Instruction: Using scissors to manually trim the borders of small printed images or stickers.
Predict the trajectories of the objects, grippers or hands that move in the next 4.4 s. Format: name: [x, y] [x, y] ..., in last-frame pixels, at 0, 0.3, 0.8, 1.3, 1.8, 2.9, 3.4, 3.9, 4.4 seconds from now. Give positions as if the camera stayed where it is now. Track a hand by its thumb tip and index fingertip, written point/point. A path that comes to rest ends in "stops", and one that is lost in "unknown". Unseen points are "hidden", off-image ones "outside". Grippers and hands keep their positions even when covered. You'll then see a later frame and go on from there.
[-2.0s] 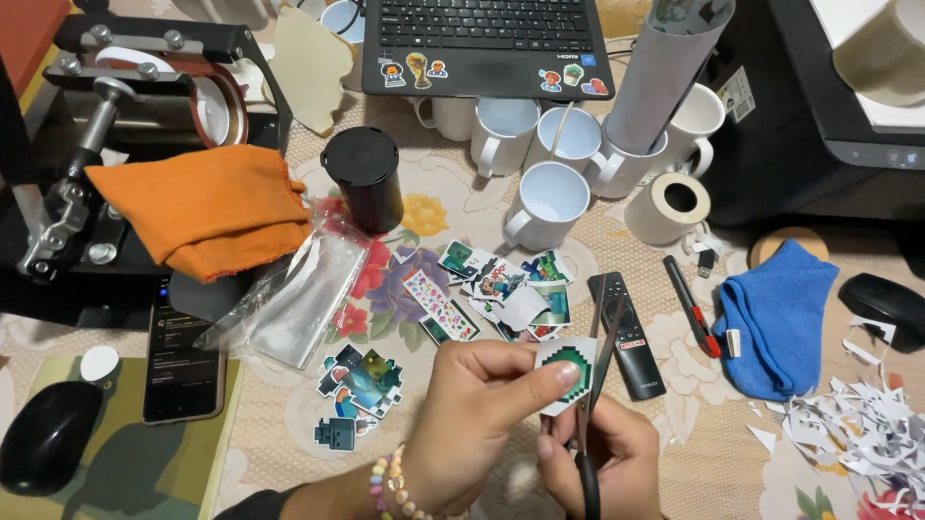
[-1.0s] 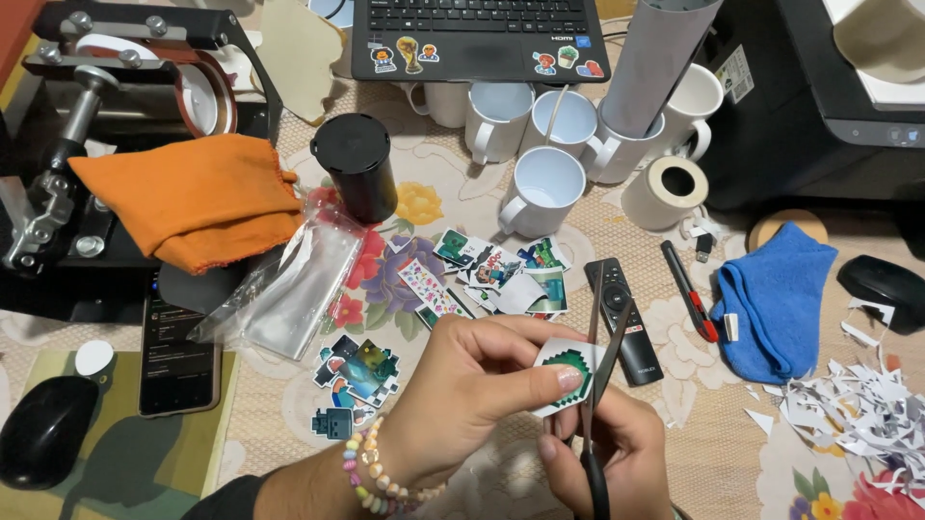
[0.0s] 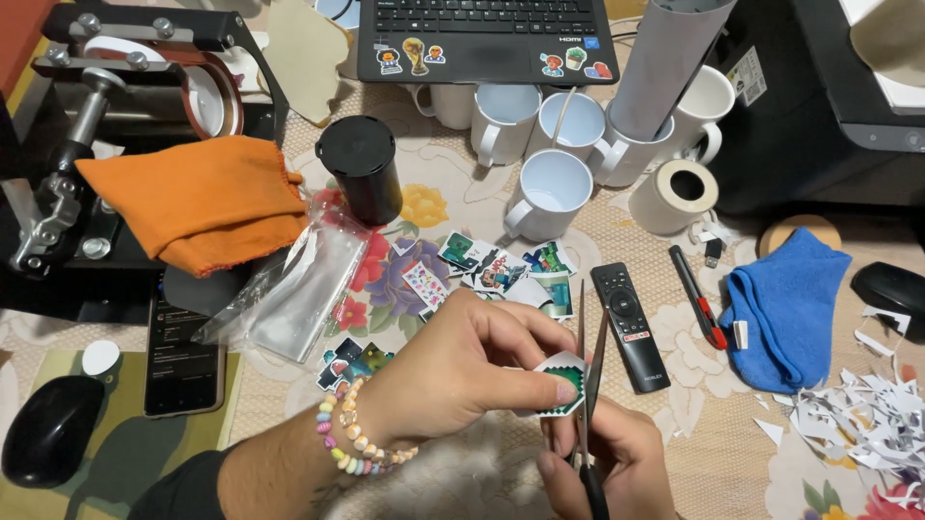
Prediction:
black-handled scissors: [584, 419] [579, 414] [619, 344] [617, 349] [623, 358] [622, 377] [626, 362] [635, 363] [636, 377]
green pixel gem sticker: [561, 384] [557, 382] [607, 306] [599, 310] [607, 323] [598, 335] [609, 310] [614, 324] [614, 329]
left hand: [569, 393]/[552, 396] [567, 388]/[546, 390] [609, 314]/[614, 303] [601, 309]/[598, 317] [605, 322]/[609, 314] [601, 338]/[595, 337] [634, 335]/[616, 364] [631, 327]/[603, 379] [631, 336]/[608, 379]
right hand: [536, 449]/[570, 461] [532, 443]/[567, 454] [560, 369]/[581, 384] [561, 367]/[586, 383] [567, 379]/[590, 387] [572, 412]/[600, 422] [576, 390]/[603, 409] [581, 390]/[600, 404] [586, 405]/[612, 419]

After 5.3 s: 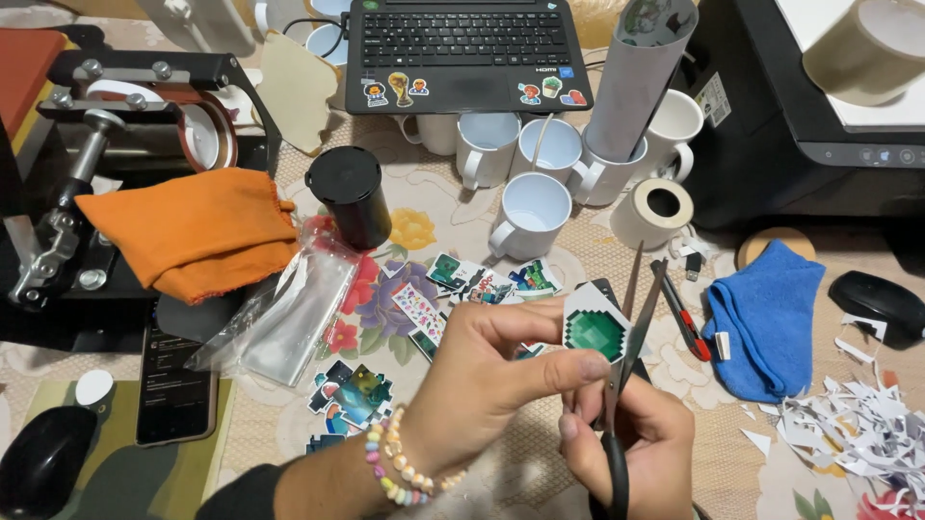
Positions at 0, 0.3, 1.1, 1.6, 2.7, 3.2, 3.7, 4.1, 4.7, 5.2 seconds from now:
black-handled scissors: [611, 389] [604, 381] [603, 384] [606, 387] [603, 401] [597, 402] [608, 386] [612, 380] stops
green pixel gem sticker: [593, 331] [588, 328] [585, 334] [591, 342] [587, 347] [580, 347] [601, 331] [598, 336] stops
left hand: [616, 363]/[595, 411] [599, 335]/[587, 381] [598, 339]/[582, 391] [602, 348]/[589, 393] [592, 354]/[585, 360] [584, 356]/[581, 352] [614, 353]/[599, 383] [607, 342]/[591, 379] [609, 342]/[594, 374] [611, 346]/[601, 375]
right hand: [560, 416]/[589, 434] [556, 410]/[583, 423] [557, 406]/[580, 423] [559, 412]/[582, 425] [557, 430]/[586, 440] [551, 429]/[581, 441] [558, 409]/[588, 431] [566, 402]/[583, 414] stops

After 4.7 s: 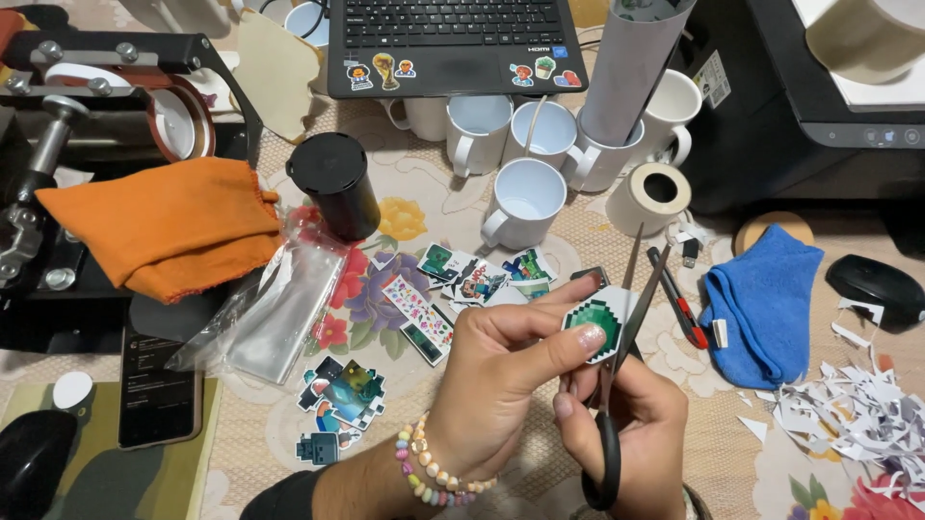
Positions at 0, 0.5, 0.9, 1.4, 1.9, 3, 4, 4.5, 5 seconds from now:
black-handled scissors: [607, 371] [613, 373] [614, 378] [621, 389] [618, 391] [622, 380] [624, 382] [627, 393] [621, 401]
green pixel gem sticker: [593, 328] [598, 332] [596, 334] [603, 341] [601, 340] [604, 341] [611, 350] [604, 353] [596, 359]
left hand: [605, 335]/[590, 370] [607, 340]/[596, 370] [602, 342]/[594, 362] [607, 350]/[604, 352] [605, 350]/[598, 351] [615, 344]/[596, 394] [616, 358]/[607, 382] [609, 361]/[603, 376] [596, 369]/[595, 366]
right hand: [560, 394]/[581, 406] [564, 394]/[582, 401] [567, 400]/[591, 414] [574, 417]/[602, 430] [571, 416]/[599, 428] [573, 398]/[599, 418] [575, 403]/[598, 408] [580, 419]/[609, 434] [575, 429]/[605, 441]

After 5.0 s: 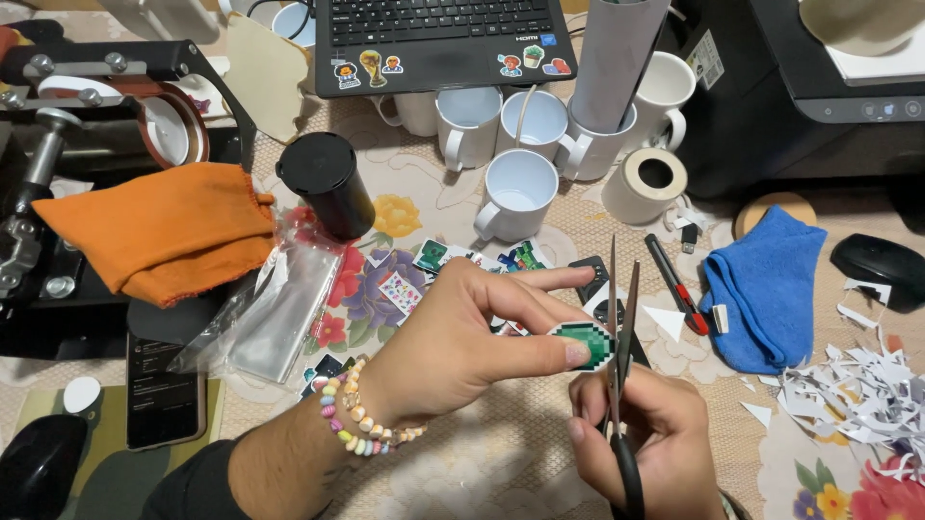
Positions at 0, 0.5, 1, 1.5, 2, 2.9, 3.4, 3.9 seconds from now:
black-handled scissors: [614, 389] [614, 393] [613, 403] [680, 380] [632, 370] [553, 424] hidden hidden
green pixel gem sticker: [582, 347] [582, 351] [581, 366] [572, 366] [518, 391] [301, 415] [327, 384] hidden
white paper border offcut: hidden hidden [586, 307] [606, 324] [554, 382] [487, 424] hidden hidden
left hand: [583, 357]/[582, 354] [584, 364]/[582, 354] [585, 371]/[580, 371] [575, 377]/[564, 375] [518, 396]/[521, 385] [346, 418]/[337, 415] [330, 388]/[321, 369] [402, 358]/[399, 358]
right hand: [568, 418]/[599, 429] [566, 423]/[599, 433] [569, 431]/[602, 445] [602, 414]/[636, 418] [572, 393]/[608, 402] [519, 450]/[540, 451] unknown

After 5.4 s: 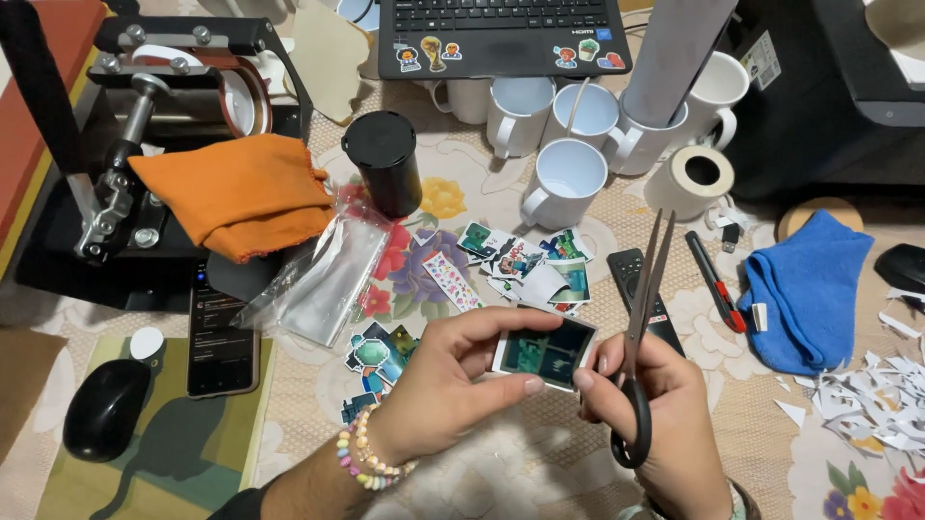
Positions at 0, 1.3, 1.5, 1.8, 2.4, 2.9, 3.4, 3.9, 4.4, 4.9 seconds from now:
black-handled scissors: [633, 344] [622, 344] [624, 348] [626, 351] [591, 388] [601, 379] stops
dark rectangular picture sticker: [546, 351] [537, 350] [536, 352] [535, 353] [564, 300] [573, 313] stops
left hand: [543, 384]/[554, 325] [518, 331]/[539, 312] [541, 362]/[552, 331] [551, 371]/[557, 332] [582, 323]/[579, 267] [586, 333]/[593, 284] [590, 335]/[589, 280] stops
right hand: [576, 374]/[603, 377] [566, 375]/[595, 378] [567, 378]/[596, 383] [566, 380]/[595, 385] [533, 414]/[572, 427] [547, 411]/[578, 429] [548, 407]/[584, 428] stops

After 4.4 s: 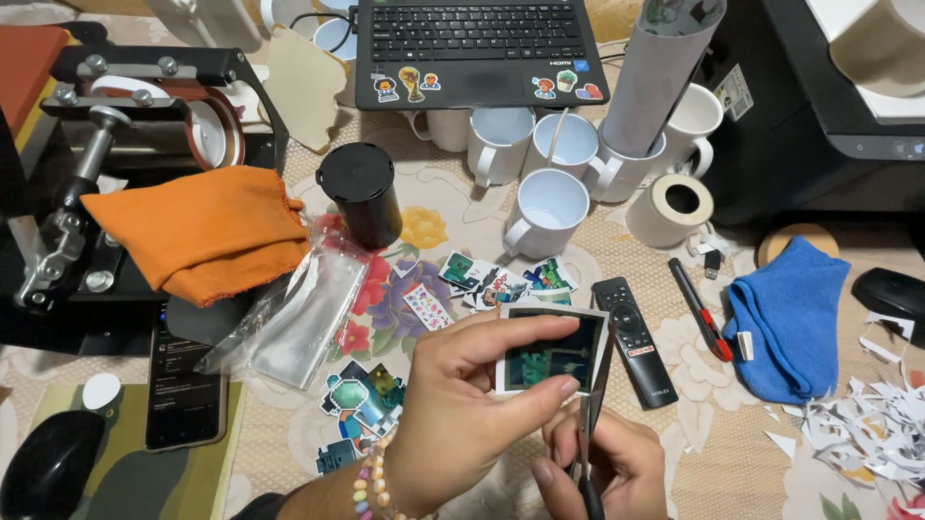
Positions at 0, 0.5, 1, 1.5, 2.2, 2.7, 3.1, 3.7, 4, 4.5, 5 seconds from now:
black-handled scissors: [584, 420] [584, 417] [585, 407] [585, 406] [584, 405] [584, 408] [598, 417] [594, 419] [592, 418] [600, 424] [607, 420]
dark rectangular picture sticker: [551, 351] [551, 349] [549, 347] [549, 347] [547, 345] [548, 347] [564, 367] [561, 366] [558, 363] [568, 374] [571, 380]
left hand: [571, 378]/[567, 322] [570, 376]/[568, 319] [569, 375]/[565, 319] [569, 374]/[565, 318] [568, 375]/[566, 316] [561, 364]/[567, 322] [573, 380]/[582, 342] [569, 379]/[582, 340] [567, 377]/[580, 339] [574, 387]/[589, 348] [580, 396]/[595, 357]
right hand: [529, 456]/[567, 473] [531, 450]/[569, 470] [534, 446]/[569, 469] [533, 445]/[569, 471] [535, 441]/[569, 469] [535, 440]/[567, 464] [546, 438]/[573, 454] [547, 433]/[567, 450] [546, 432]/[562, 447] [555, 431]/[559, 412] [560, 430]/[562, 389]

